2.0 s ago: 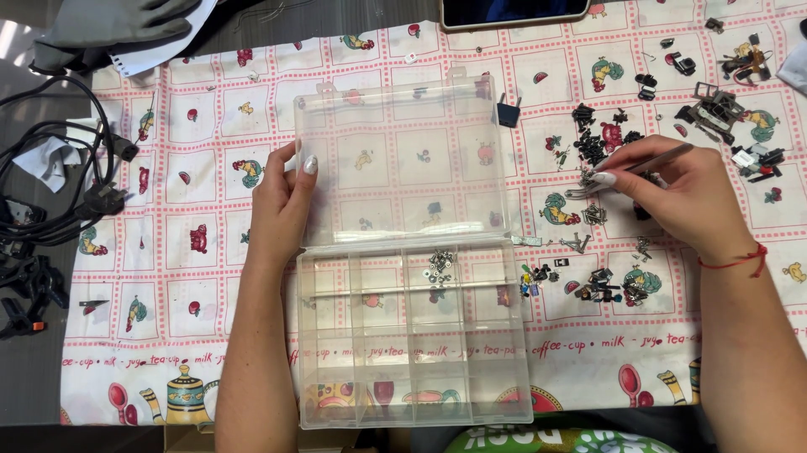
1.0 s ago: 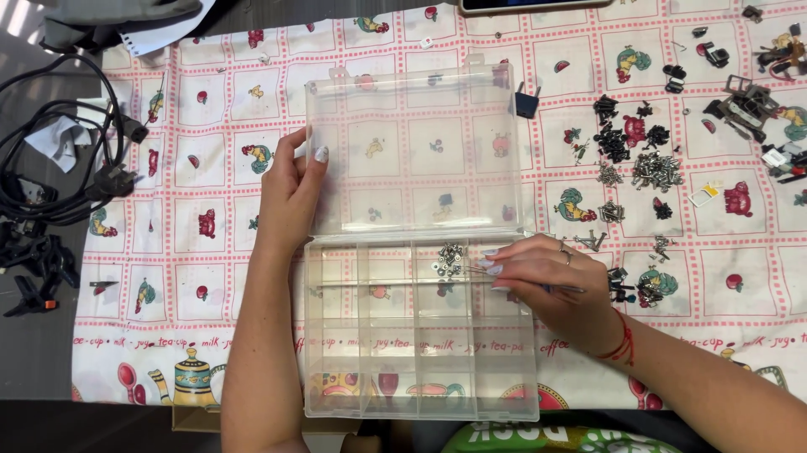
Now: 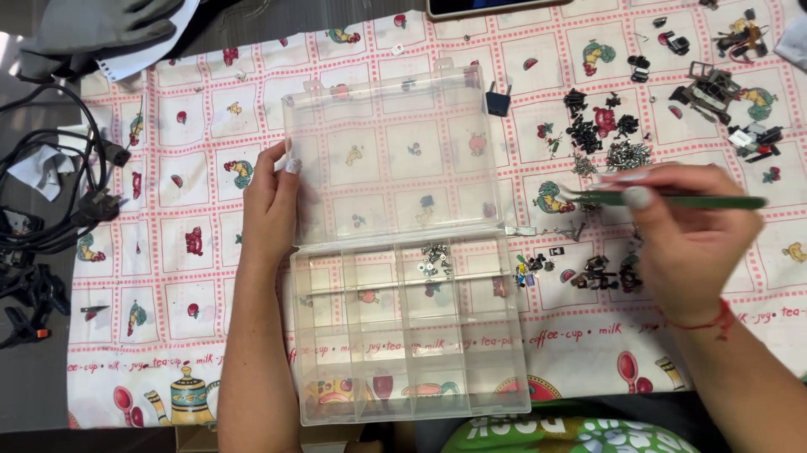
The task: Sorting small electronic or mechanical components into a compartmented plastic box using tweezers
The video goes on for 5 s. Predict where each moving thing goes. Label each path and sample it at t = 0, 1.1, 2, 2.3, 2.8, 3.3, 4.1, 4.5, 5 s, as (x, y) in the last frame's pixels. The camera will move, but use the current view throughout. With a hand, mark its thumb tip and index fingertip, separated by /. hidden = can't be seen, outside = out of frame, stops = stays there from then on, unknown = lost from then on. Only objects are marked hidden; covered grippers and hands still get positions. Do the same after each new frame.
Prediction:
clear plastic compartment box: (401, 242) (401, 242) (401, 242) (401, 242) (401, 242) (401, 242) (400, 246) (381, 242) (381, 242)
metal tweezers: (662, 199) (633, 235) (606, 249) (611, 248) (677, 219) (673, 215) (704, 222) (653, 233) (558, 241)
left hand: (291, 165)/(297, 149) (301, 172)/(294, 148) (302, 173)/(294, 148) (304, 172)/(296, 149) (303, 173)/(296, 150) (303, 172)/(295, 149) (292, 169)/(293, 146) (275, 165)/(271, 136) (278, 169)/(278, 143)
right hand: (629, 186)/(641, 178) (608, 234)/(625, 218) (575, 248)/(581, 240) (587, 246)/(592, 240) (655, 203)/(665, 206) (648, 201)/(663, 205) (683, 199)/(698, 214) (625, 225)/(646, 223) (540, 251)/(544, 234)

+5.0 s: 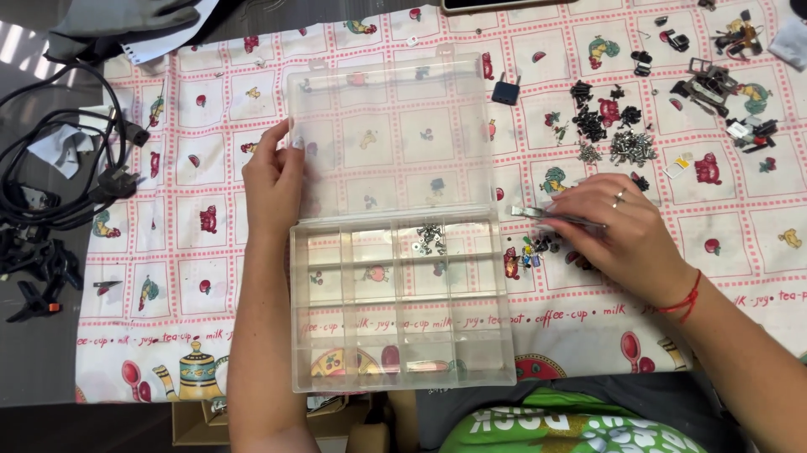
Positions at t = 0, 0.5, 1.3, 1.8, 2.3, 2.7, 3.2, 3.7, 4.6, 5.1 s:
metal tweezers: (565, 218) (604, 195) (612, 201) (596, 221) (611, 222) (600, 233) (613, 228) (599, 227) (604, 244) (617, 224)
small flat silvery strip: (523, 211) (527, 220) (527, 220) (530, 222) (537, 213) (538, 211) (540, 208) (537, 207) (539, 209) (545, 202)
right hand: (547, 228)/(552, 211) (582, 192)/(593, 189) (587, 191)/(598, 192) (572, 227)/(574, 218) (580, 217)/(589, 211) (573, 228)/(581, 222) (586, 218)/(593, 216) (571, 224)/(582, 220) (577, 240)/(584, 236) (592, 218)/(598, 211)

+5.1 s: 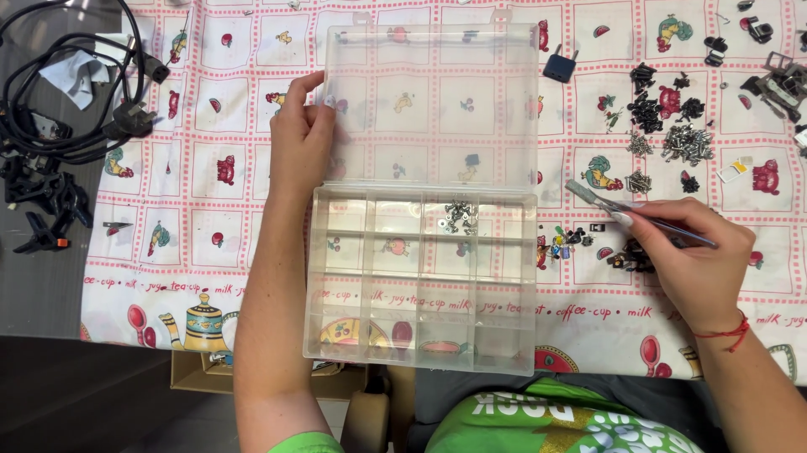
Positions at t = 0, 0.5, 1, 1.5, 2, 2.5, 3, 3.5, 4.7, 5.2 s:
metal tweezers: (657, 223) (667, 212) (669, 208) (657, 216) (612, 218) (632, 229) (635, 230) (648, 222) (595, 331) (528, 350)
small flat silvery strip: (581, 191) (590, 181) (595, 172) (595, 173) (585, 178) (592, 177) (590, 175) (588, 180) hidden (451, 298)
right hand: (630, 214)/(639, 206) (641, 198)/(648, 201) (647, 197)/(653, 195) (630, 204)/(638, 202) (606, 229)/(601, 220) (612, 216)/(618, 214) (615, 218)/(623, 218) (627, 210)/(632, 208) (572, 313)/(587, 309) (511, 353)/(512, 340)

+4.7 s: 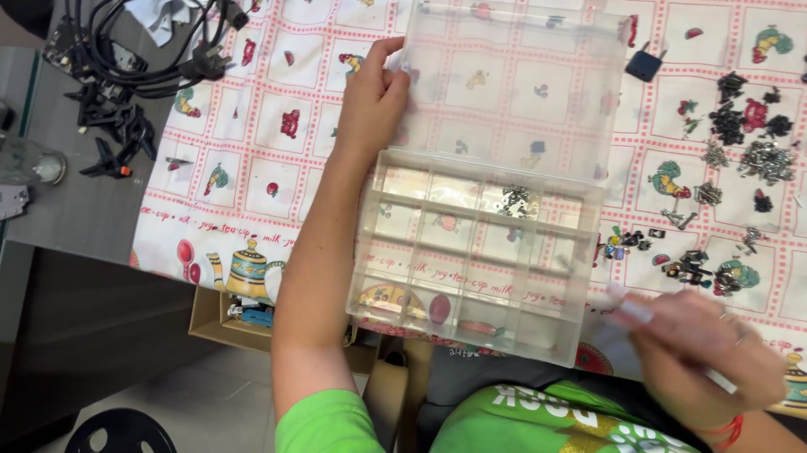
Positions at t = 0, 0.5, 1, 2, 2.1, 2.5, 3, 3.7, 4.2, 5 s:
clear plastic compartment box: (490, 170) (490, 170) (490, 170) (496, 176) (498, 177) (508, 175) (500, 171) stops
metal tweezers: (649, 330) (579, 337) outside outside outside (782, 211) (675, 212) (740, 260) (596, 323) (653, 323)
small flat silvery strip: hidden (494, 280) (515, 278) stops
small green LED: hidden hidden hidden (616, 231) (616, 231) (616, 231) (617, 227) (558, 277) (518, 312) (507, 311)
left hand: (399, 76)/(409, 48) (398, 77)/(409, 50) (393, 78)/(404, 47) (392, 87)/(395, 69) (394, 87)/(398, 68) (418, 52)/(412, 41) (407, 43)/(404, 46) (410, 42)/(409, 45) stops
right hand: (625, 310)/(645, 306) (559, 338)/(564, 324) (799, 229)/outside outside (801, 176)/outside (743, 215)/(742, 198) (665, 221)/(664, 216) (702, 245)/(719, 252) (581, 324)/(577, 310) (625, 323)/(629, 309)

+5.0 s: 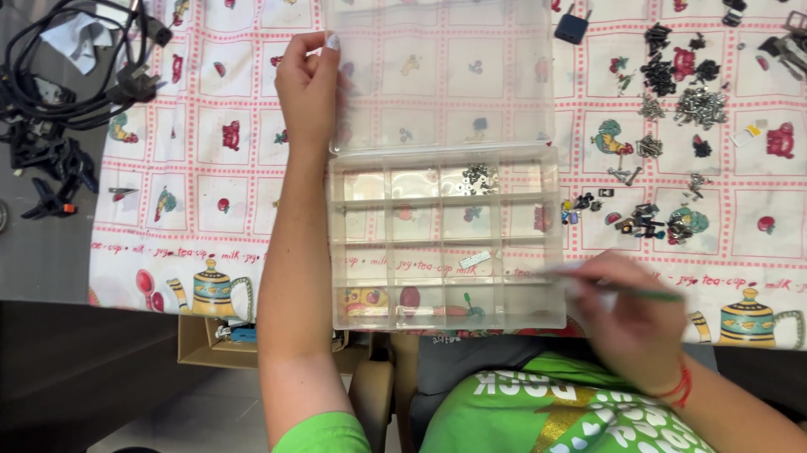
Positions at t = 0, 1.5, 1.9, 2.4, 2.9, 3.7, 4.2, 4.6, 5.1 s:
metal tweezers: (603, 284) (636, 244) (645, 279) (757, 269) (795, 290) (725, 127) (714, 130) (704, 136) (696, 145)
left hand: (331, 42)/(336, 47) (331, 39)/(333, 48) (330, 42)/(332, 46) (331, 43)/(332, 47) (314, 59)/(311, 34) (621, 331)/(602, 305) (628, 350)/(618, 335) (690, 329)/(699, 316) (621, 275)/(638, 256)
right hand: (577, 289)/(579, 274) (615, 236)/(623, 230) (618, 276)/(629, 266) (724, 246)/(742, 249) (764, 283)/(769, 280) (697, 131)/(699, 127) (690, 131)/(693, 130) (679, 140)/(682, 139) (666, 151)/(672, 149)

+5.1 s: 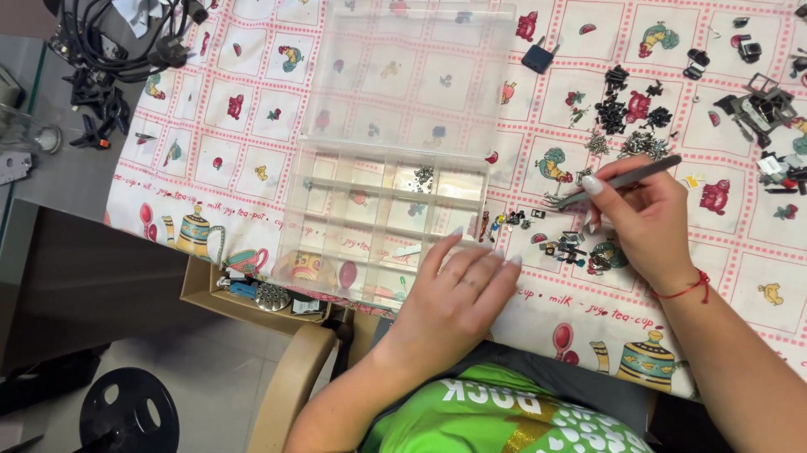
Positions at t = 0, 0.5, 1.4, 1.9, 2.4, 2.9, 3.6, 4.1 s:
metal tweezers: (615, 182) (594, 208) (530, 201) (537, 194) (527, 202) (578, 179) (458, 270) (587, 154)
tiny dark red component: hidden hidden hidden hidden (494, 227) (508, 214) (400, 261) (400, 261)
left hand: (493, 278)/(514, 266) (468, 302)/(467, 286) (496, 362)/(516, 349) (502, 358)/(517, 348) (501, 356)/(517, 348) (503, 356)/(515, 348) (498, 345)/(514, 349) (504, 355)/(514, 348)
right hand: (589, 183)/(596, 183) (571, 207)/(577, 206) (515, 209)/(503, 206) (525, 202)/(518, 198) (516, 212)/(508, 210) (556, 187)/(560, 177) (441, 274)/(440, 266) (563, 158)/(572, 152)

